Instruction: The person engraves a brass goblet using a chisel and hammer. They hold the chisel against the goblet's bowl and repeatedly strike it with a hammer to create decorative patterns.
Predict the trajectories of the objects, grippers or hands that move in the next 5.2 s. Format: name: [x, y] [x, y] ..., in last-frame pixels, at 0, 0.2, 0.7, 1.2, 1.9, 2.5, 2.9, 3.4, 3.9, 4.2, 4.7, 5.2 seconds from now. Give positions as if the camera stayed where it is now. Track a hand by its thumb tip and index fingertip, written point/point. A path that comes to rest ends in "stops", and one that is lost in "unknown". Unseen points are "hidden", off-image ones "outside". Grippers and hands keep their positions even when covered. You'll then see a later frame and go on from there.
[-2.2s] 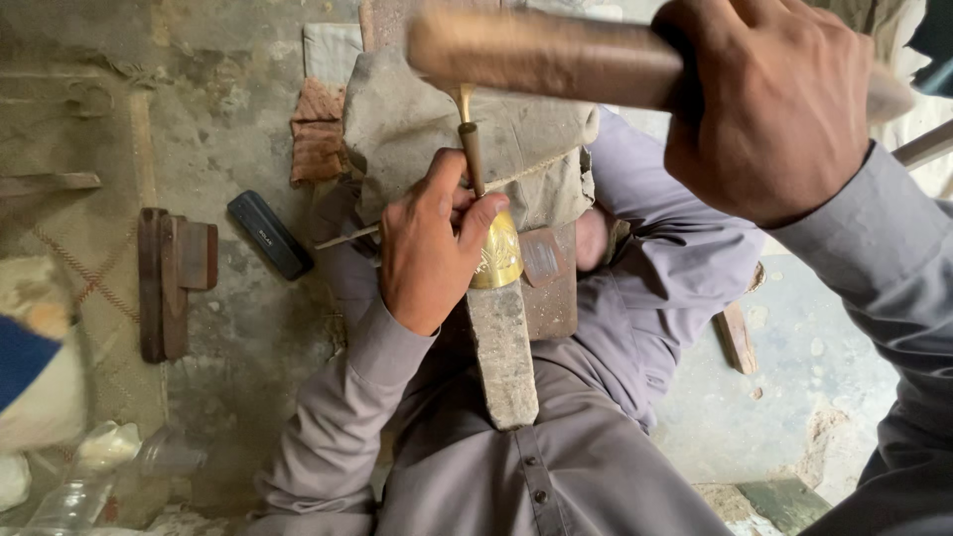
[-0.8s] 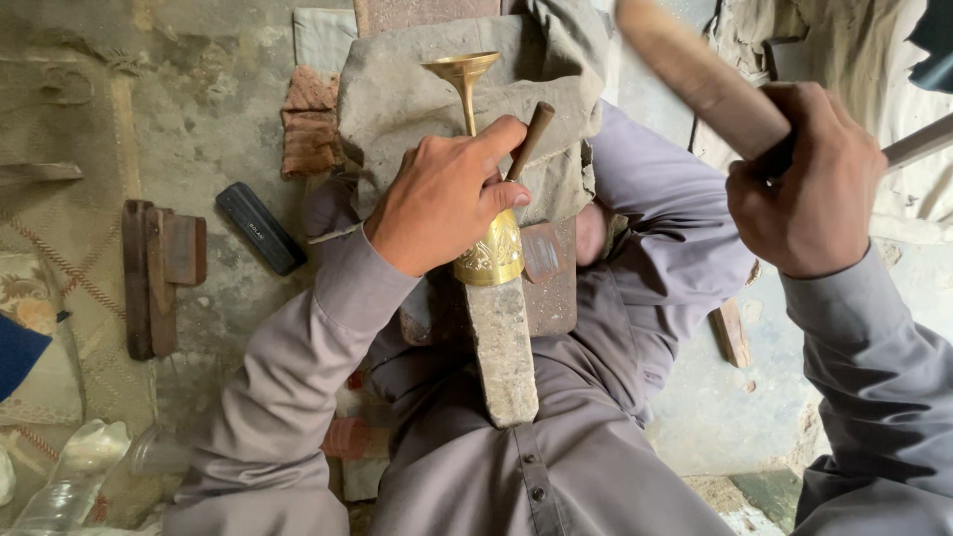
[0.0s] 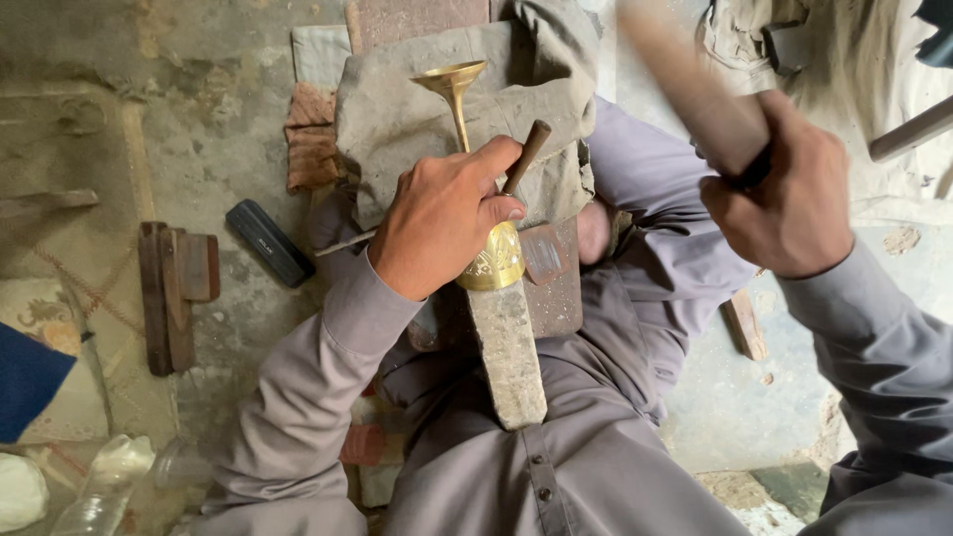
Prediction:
wooden bar mallet: [730, 131] [693, 164] [687, 134] [536, 155] [748, 87] [729, 180] [744, 143] [705, 71] [574, 77] [573, 109] [582, 156] [548, 197]
small engraving chisel: [523, 161] [504, 163] [428, 209] [439, 255] [516, 169] [507, 156] [499, 157] [497, 159] [434, 202] [428, 223] hidden hidden
left hand: [525, 206]/[508, 161] [519, 198]/[497, 167] [479, 213]/[447, 212] [484, 223]/[452, 247] [531, 212]/[504, 172] [528, 189]/[503, 166] [520, 202]/[494, 158] [517, 201]/[485, 158] [483, 219]/[449, 214] [470, 225]/[441, 227] [478, 244]/[449, 235] [472, 247]/[450, 230]
right hand: [714, 176]/[717, 126] [724, 184]/[719, 134] [726, 157]/[730, 100] [628, 126]/[589, 81] [758, 135]/[753, 93] [727, 207]/[744, 167] [744, 174]/[768, 134] [702, 115]/[704, 53] [637, 77]/[628, 54] [549, 106]/[552, 79] [616, 123]/[614, 106] [634, 126]/[635, 108]

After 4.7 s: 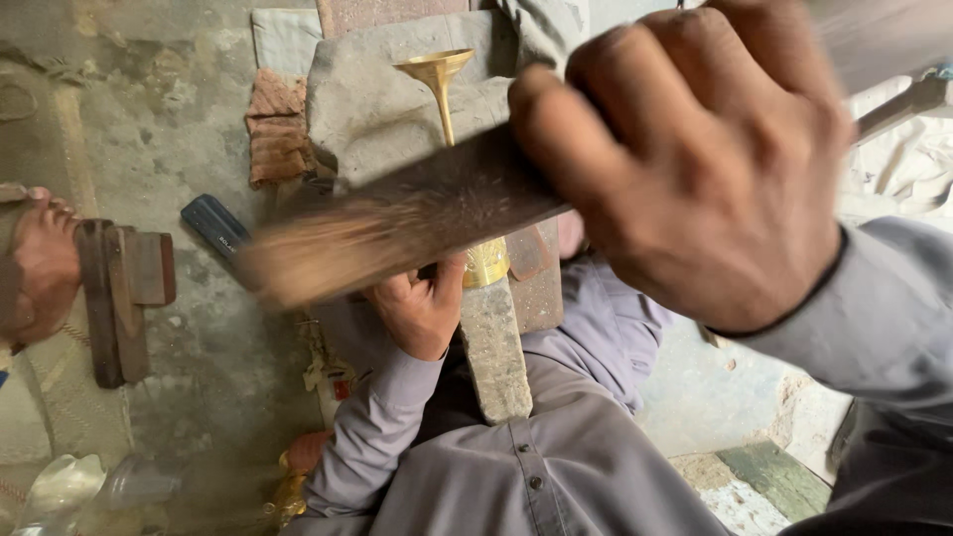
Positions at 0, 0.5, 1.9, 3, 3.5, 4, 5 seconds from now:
wooden bar mallet: [573, 156] [540, 199] [686, 140] [614, 69] [551, 71] [583, 186] [550, 189]
small engraving chisel: hidden hidden [484, 199] [452, 183] [434, 221] [381, 246] [303, 282]
thin grey rope: [322, 244] [322, 244] [322, 244] [322, 244] [322, 244] [322, 244] [396, 230]
left hand: [459, 246]/[428, 238] [451, 249]/[428, 233] [509, 227]/[473, 201] [484, 215]/[450, 193] [474, 237]/[441, 233] [429, 257]/[409, 250] [330, 288]/[312, 283]
right hand: [606, 123]/[605, 106] [624, 125]/[627, 107] [718, 148]/[689, 107] [672, 93]/[636, 63] [648, 99]/[625, 66] [585, 171]/[586, 143] [505, 265]/[551, 193]

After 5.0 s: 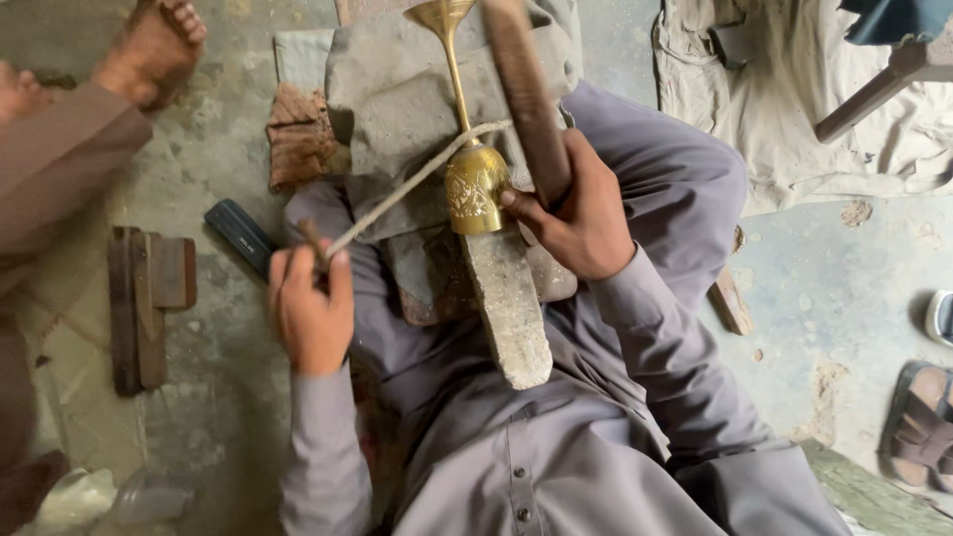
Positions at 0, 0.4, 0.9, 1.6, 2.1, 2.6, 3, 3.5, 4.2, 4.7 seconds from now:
wooden bar mallet: [536, 127] [513, 128] [488, 116] [485, 135] [590, 97] outside outside [680, 5] [688, 68] outside
small engraving chisel: [317, 247] [345, 311] [284, 338] [411, 220] [375, 180] [420, 136] [428, 129] [487, 99] [525, 115] [461, 102]
thin grey rope: [402, 191] [412, 217] [376, 225] [443, 212] [472, 227] stops
left hand: [342, 253]/[325, 250] [357, 309]/[345, 303] [307, 332]/[297, 325] [436, 223]/[424, 211] [421, 192]/[382, 167] [466, 138]/[429, 159] [469, 133]/[433, 142] [508, 139]/[482, 99] [514, 150]/[509, 110] [490, 134]/[454, 113]
right hand: [502, 200]/[537, 134] [493, 210]/[515, 126] [482, 191]/[528, 117] [486, 198]/[526, 139] [551, 162]/[579, 106] outside outside [701, 37]/outside [683, 92]/[683, 44] outside

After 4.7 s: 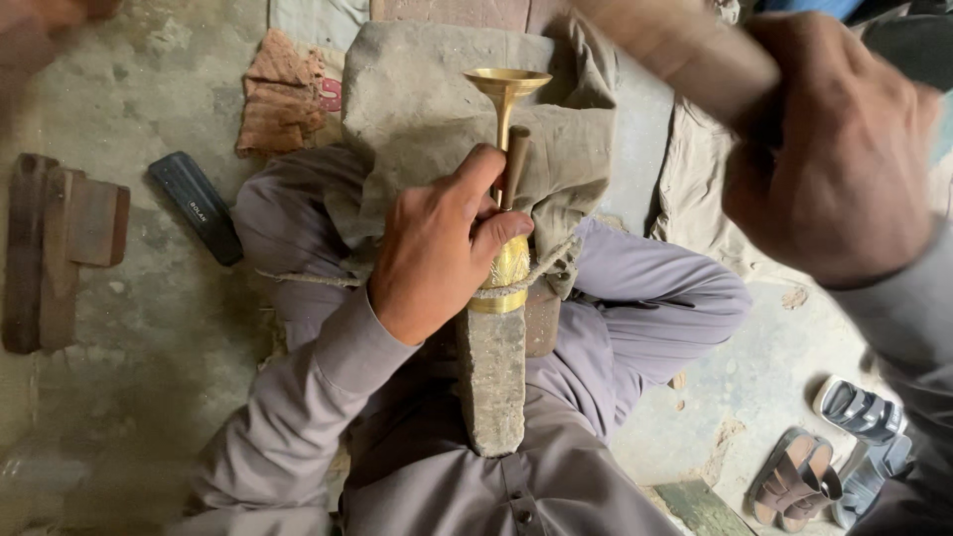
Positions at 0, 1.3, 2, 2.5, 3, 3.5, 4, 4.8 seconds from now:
wooden bar mallet: [722, 74] [506, 129] [493, 97] [579, 38] [730, 92] [788, 163] [762, 154] [703, 81]
small engraving chisel: [512, 171] [446, 229] [439, 217] [435, 212] [503, 170] [529, 170] [547, 180] [493, 182]
left hand: [535, 217]/[500, 180] [474, 226]/[451, 221] [482, 220]/[453, 229] [483, 218]/[454, 226] [534, 216]/[489, 185] [544, 220]/[526, 177] [551, 226]/[525, 193] [527, 214]/[490, 197]
right hand: [765, 131]/[746, 61] [639, 91]/[547, 15] [581, 63]/[498, 20] [682, 37]/outside [769, 101]/[740, 42] [808, 202]/[815, 125] [775, 167]/[756, 122] [704, 80]/[691, 54]

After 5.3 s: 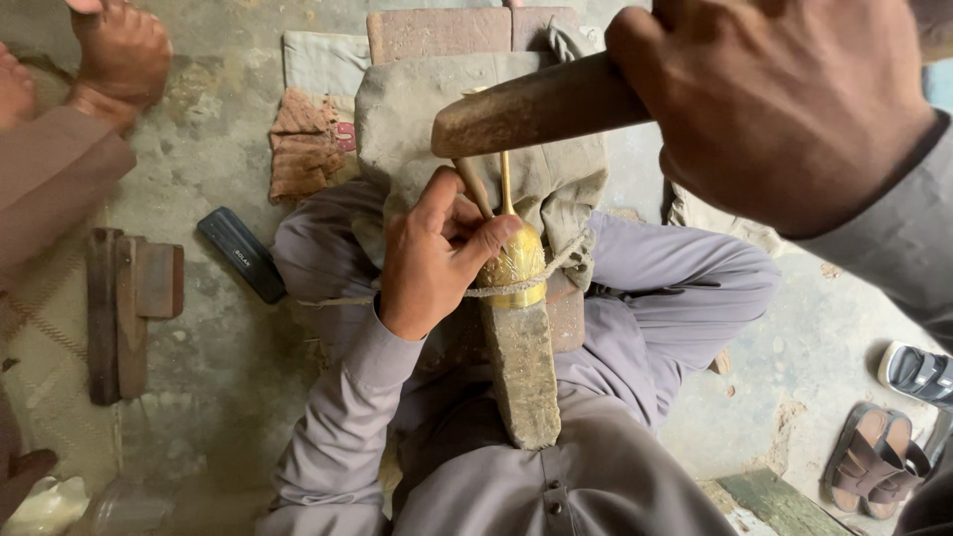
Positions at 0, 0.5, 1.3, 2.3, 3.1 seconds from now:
wooden bar mallet: [648, 82] [652, 29] [790, 182] [716, 140] [745, 262]
small engraving chisel: [478, 194] [478, 180] [551, 211] [505, 203] [374, 284]
left hand: [512, 218]/[470, 218] [516, 206]/[477, 204] [554, 249]/[549, 196] [532, 228]/[493, 210] [403, 285]/[388, 280]
right hand: [676, 56]/[664, 26] [686, 45]/[679, 17] [783, 199]/[809, 149] [708, 132]/[701, 87] [716, 263]/[736, 262]

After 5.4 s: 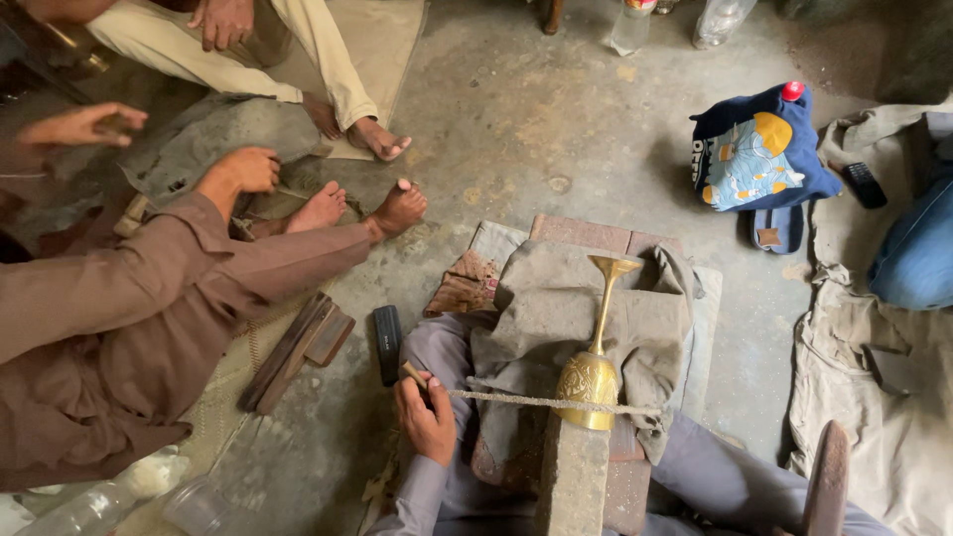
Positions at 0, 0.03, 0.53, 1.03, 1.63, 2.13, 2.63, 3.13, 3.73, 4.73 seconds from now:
wooden bar mallet: [824, 494] [823, 492] [822, 496] [822, 498] [821, 489] [750, 469] [736, 430] [758, 451] [790, 422] [775, 404]
small engraving chisel: [418, 380] [419, 380] [418, 377] [419, 376] [419, 374] [420, 371] [425, 372] [425, 368] [473, 370] [616, 358]
left hand: [437, 375]/[428, 374] [436, 375]/[427, 374] [437, 373]/[428, 371] [439, 371]/[430, 370] [437, 371]/[428, 368] [439, 372]/[429, 369] [441, 373]/[433, 368] [445, 375]/[438, 370] [495, 377]/[485, 367] [619, 384]/[611, 347]

